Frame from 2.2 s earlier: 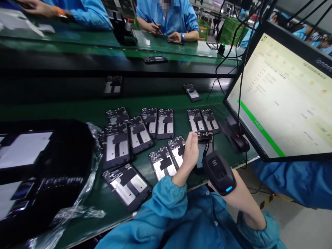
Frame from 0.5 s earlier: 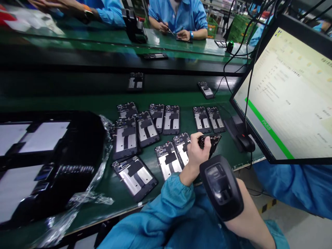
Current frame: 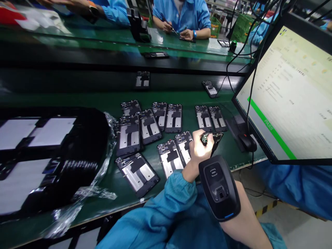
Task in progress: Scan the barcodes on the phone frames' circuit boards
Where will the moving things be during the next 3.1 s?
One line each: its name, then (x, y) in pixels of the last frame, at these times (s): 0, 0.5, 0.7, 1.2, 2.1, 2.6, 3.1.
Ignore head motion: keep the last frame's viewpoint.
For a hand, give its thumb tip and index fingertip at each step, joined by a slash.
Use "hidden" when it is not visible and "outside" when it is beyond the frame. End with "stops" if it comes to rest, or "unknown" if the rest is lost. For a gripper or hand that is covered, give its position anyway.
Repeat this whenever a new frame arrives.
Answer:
black handheld barcode scanner: (219, 187) (223, 190) (226, 190) (233, 186) hidden hidden (231, 143)
black phone frame with circuit board: (213, 142) (215, 141) (217, 142) (220, 143) (217, 154) (214, 84) (214, 84)
flat silver phone battery: hidden hidden hidden hidden outside outside (204, 132)
left hand: (209, 136)/(204, 134) (213, 135)/(206, 133) (215, 135)/(207, 133) (218, 135)/(209, 131) (219, 132)/(207, 121) outside (198, 125)/(196, 119)
right hand: (213, 199)/(214, 196) (217, 200)/(218, 191) (218, 199)/(221, 200) (221, 187)/(224, 195) unknown

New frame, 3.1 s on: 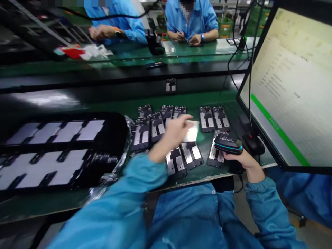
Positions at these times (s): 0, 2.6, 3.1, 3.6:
black handheld barcode scanner: (229, 144) hidden hidden (209, 165)
black phone frame with circuit board: (171, 86) (182, 112) (187, 132) (194, 138)
left hand: (195, 125)/(194, 119) (181, 100)/(186, 99) (184, 114)/(196, 112) (198, 126)/(198, 122)

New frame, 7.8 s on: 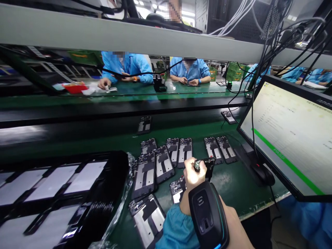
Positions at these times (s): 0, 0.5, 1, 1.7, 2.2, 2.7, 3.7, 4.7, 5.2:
black handheld barcode scanner: hidden hidden (222, 190) (254, 183) (247, 180) (241, 176) (247, 170) (272, 193) (255, 188)
black phone frame with circuit board: (206, 169) (206, 170) (201, 169) (238, 194) (236, 197) (236, 197) (236, 197) (215, 160) (214, 117)
black phone frame with circuit board: (145, 124) (145, 124) (145, 124) (145, 124) (145, 124) (145, 124) (145, 124) (145, 124) (174, 116)
flat silver phone battery: hidden hidden hidden hidden hidden hidden (226, 175) (219, 164) (215, 119)
left hand: (201, 162)/(196, 162) (199, 161)/(193, 160) (201, 161)/(190, 153) (237, 174)/(230, 167) (101, 170)/(101, 165) unknown

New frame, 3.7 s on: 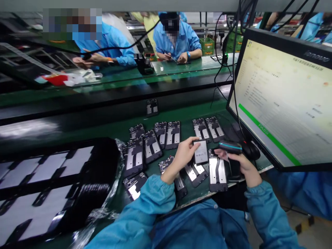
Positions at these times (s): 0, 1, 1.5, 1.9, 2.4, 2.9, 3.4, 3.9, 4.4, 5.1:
black handheld barcode scanner: (230, 147) (252, 166) (234, 163) (221, 161) (200, 156) (182, 135) (210, 136) (207, 143) (221, 154) (200, 171)
black phone frame with circuit board: (218, 172) (197, 138) (193, 95) stops
black phone frame with circuit board: (152, 107) (152, 107) (159, 99) (152, 98) (162, 129) (168, 132) (177, 141) (160, 145) (176, 154) (170, 144)
flat silver phone battery: (201, 152) (199, 142) (194, 97) stops
left hand: (201, 144)/(201, 141) (198, 132)/(189, 121) (170, 99)/(160, 100) (148, 91)/(155, 97) (167, 123)/(174, 117) (173, 130)/(177, 127) (192, 137)/(192, 130) (186, 135)/(192, 142) (189, 134)/(188, 130) (179, 135)/(187, 138)
right hand: (226, 156)/(220, 152) (241, 173)/(238, 162) unknown

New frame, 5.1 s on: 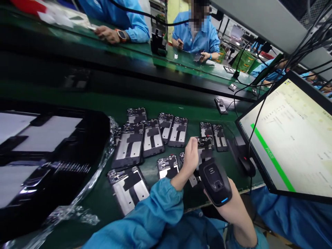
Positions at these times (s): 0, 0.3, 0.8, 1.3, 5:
black handheld barcode scanner: (215, 181) (209, 172) (218, 180) (202, 191) (224, 206)
black phone frame with circuit board: (204, 151) (205, 147) (203, 149) (203, 150) (220, 159)
left hand: (195, 138)/(200, 142) (197, 139)/(200, 145) (197, 141)/(198, 144) (201, 144)/(196, 144) (223, 155)/(208, 161)
right hand: (208, 192)/(208, 180) (201, 184)/(203, 176) (209, 192)/(209, 179) (199, 203)/(196, 185) (215, 224)/(217, 208)

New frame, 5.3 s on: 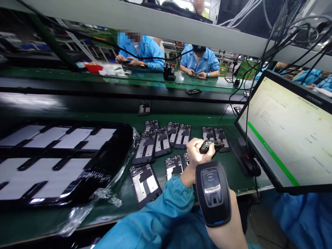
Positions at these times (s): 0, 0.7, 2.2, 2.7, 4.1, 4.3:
black handheld barcode scanner: (213, 193) (220, 202) (214, 188) (220, 193) hidden hidden
black phone frame with circuit board: (212, 147) (211, 146) (210, 146) (211, 148) (219, 176) (219, 176)
left hand: (211, 144)/(202, 144) (211, 144)/(201, 135) (210, 144)/(202, 134) (213, 144)/(204, 134) unknown
right hand: (203, 206)/(205, 186) (213, 216)/(210, 189) (209, 205)/(210, 198) (213, 210)/(214, 199) unknown

